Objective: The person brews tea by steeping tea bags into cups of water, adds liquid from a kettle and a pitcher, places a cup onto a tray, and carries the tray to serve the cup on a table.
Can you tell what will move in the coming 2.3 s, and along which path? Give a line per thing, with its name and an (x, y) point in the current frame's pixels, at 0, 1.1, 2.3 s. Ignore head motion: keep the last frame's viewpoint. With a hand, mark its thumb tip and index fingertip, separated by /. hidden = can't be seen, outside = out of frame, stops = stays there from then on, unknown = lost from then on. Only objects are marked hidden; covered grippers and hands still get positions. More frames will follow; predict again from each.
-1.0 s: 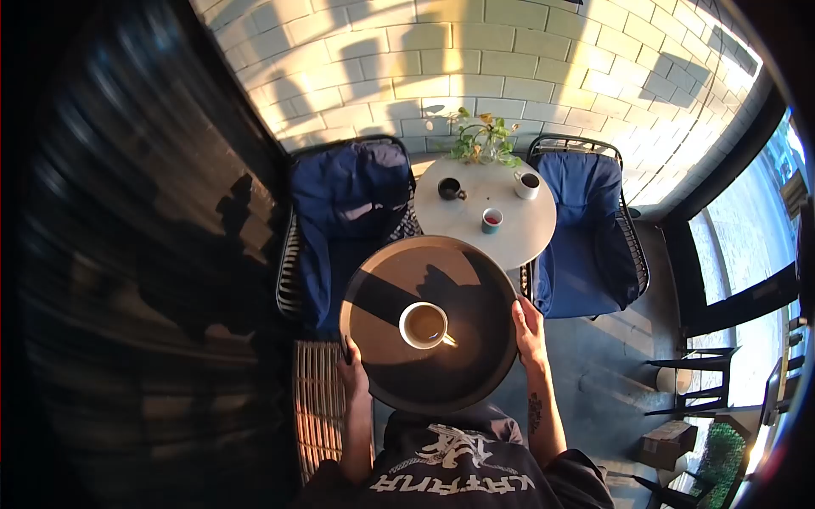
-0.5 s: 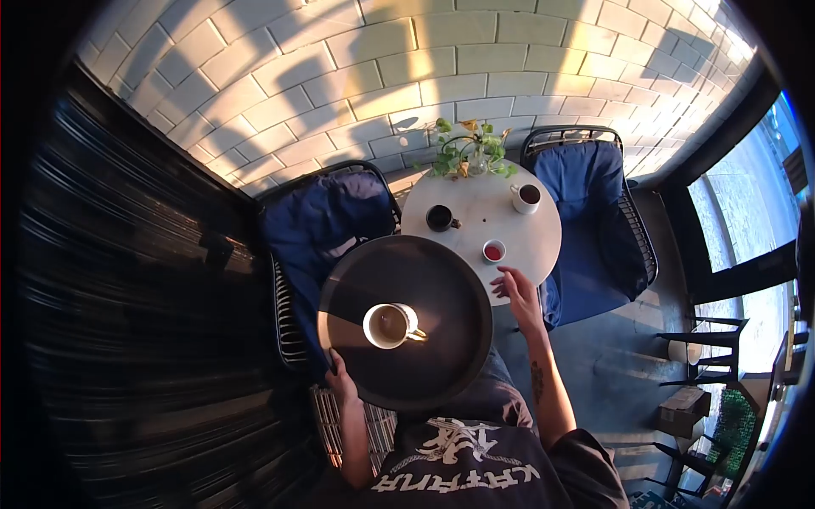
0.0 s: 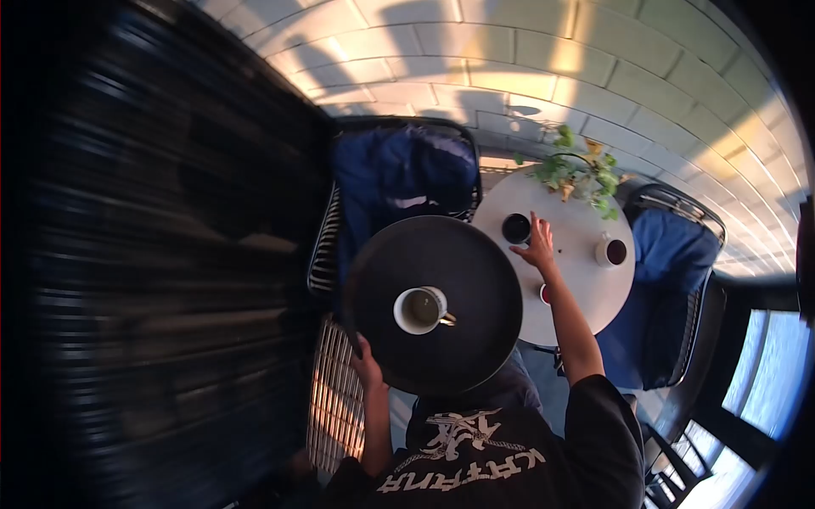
round dark serving tray: (433, 305) (474, 294) (450, 295)
white mug with gold handle: (419, 310) (460, 300) (473, 277)
black cup: (516, 229) (586, 282) (592, 275)
left hand: (357, 335)/(361, 334) (401, 316)/(399, 321) (382, 324)/(391, 328)
right hand: (511, 247)/(531, 210) (574, 294)/(598, 269) (477, 297)/(475, 254)

